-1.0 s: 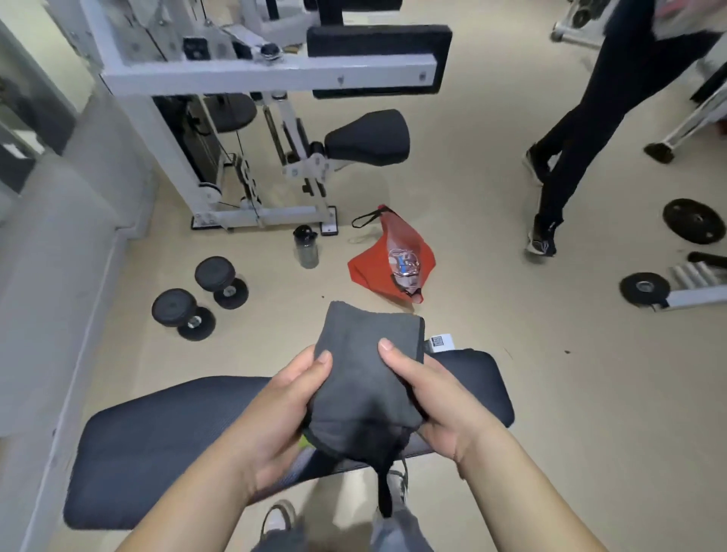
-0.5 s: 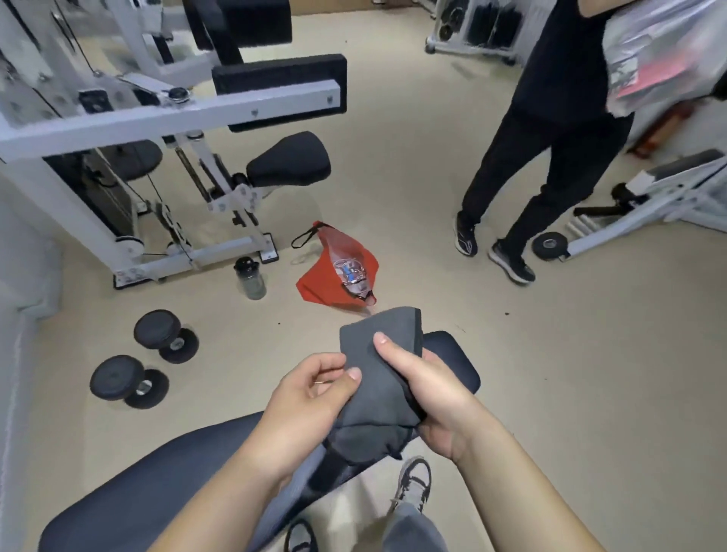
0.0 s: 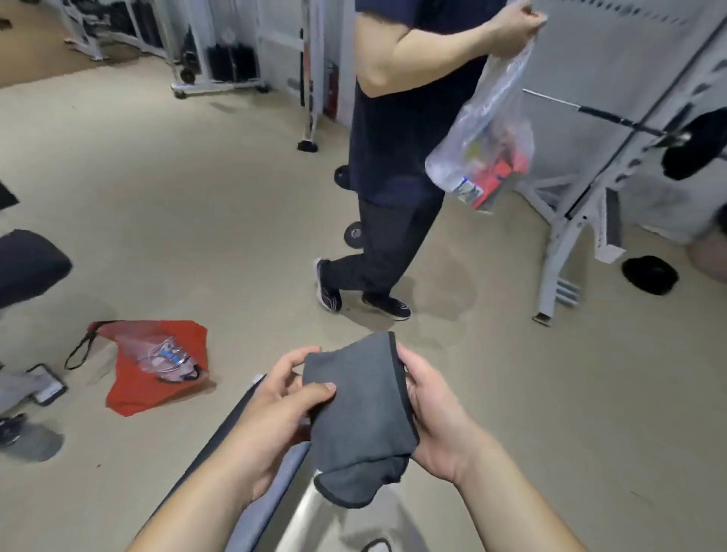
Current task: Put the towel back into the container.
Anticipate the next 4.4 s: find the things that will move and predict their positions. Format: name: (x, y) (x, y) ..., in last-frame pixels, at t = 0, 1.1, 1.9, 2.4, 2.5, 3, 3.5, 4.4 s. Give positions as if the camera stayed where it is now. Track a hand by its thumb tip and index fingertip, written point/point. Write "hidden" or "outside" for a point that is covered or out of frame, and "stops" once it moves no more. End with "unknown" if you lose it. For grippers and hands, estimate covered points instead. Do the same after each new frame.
dark gray towel: (359, 417) (632, 399) outside outside outside outside outside outside
left hand: (333, 392)/(331, 354) (648, 350)/(658, 360) outside outside outside outside outside outside
right hand: (390, 346)/(348, 368) (681, 406)/(631, 394) outside outside outside outside outside outside

